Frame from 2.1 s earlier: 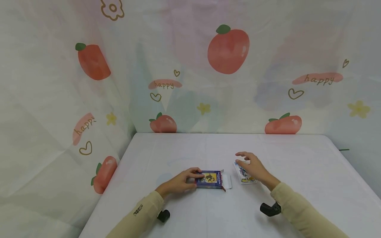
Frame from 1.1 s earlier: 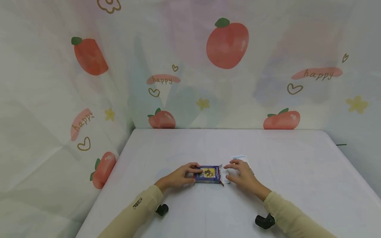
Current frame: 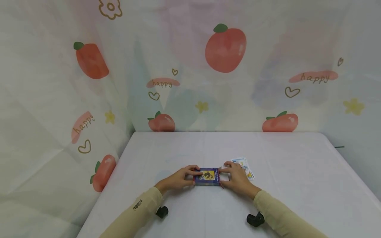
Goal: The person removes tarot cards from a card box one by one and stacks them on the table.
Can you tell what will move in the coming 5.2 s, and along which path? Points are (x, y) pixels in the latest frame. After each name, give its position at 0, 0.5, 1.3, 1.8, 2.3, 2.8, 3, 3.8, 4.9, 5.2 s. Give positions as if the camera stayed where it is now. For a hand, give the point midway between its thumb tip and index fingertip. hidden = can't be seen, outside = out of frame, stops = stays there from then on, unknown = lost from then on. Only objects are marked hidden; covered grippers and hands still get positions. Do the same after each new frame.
right hand: (226, 175) (226, 176) (228, 178) (228, 178) (229, 177) (232, 177) (233, 176) (237, 175) (241, 170) (242, 169)

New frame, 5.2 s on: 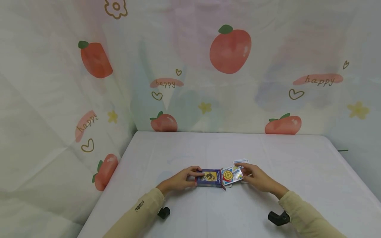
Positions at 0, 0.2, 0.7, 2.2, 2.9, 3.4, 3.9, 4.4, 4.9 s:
colorful tarot card with yellow wheel design: (231, 175) (231, 175) (231, 174) (242, 172) (246, 172) stops
right hand: (244, 170) (245, 170) (245, 169) (255, 164) (257, 162) (255, 162) (255, 160) (253, 158) (251, 159)

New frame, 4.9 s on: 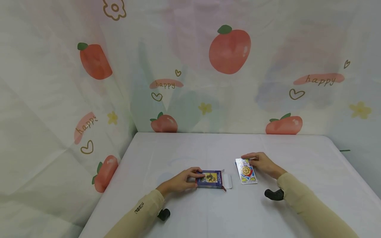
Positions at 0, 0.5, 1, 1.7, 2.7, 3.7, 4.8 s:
right hand: (251, 160) (251, 160) (250, 161) (250, 160) (249, 155) (247, 155) (232, 176)

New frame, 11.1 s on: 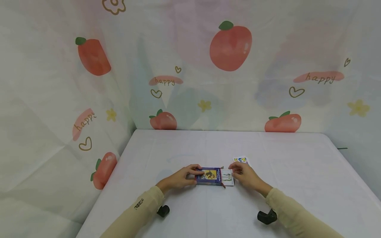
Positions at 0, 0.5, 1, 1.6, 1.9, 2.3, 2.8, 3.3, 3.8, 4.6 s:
white tarot card with line drawing: (227, 177) (229, 176) (231, 174) (237, 172) (240, 170) (243, 167) (245, 162) (249, 160) (250, 162) (250, 164)
right hand: (237, 171) (239, 170) (243, 168) (252, 161) (254, 161) (256, 160) (259, 156) stops

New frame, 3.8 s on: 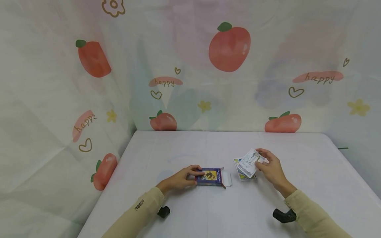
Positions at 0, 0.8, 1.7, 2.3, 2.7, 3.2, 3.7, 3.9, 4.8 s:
white tarot card with line drawing: (250, 163) (250, 164) (251, 168) (250, 165) (250, 166) (247, 166) (245, 168) stops
right hand: (262, 156) (261, 156) (259, 158) (260, 158) (261, 158) (257, 160) (255, 162) stops

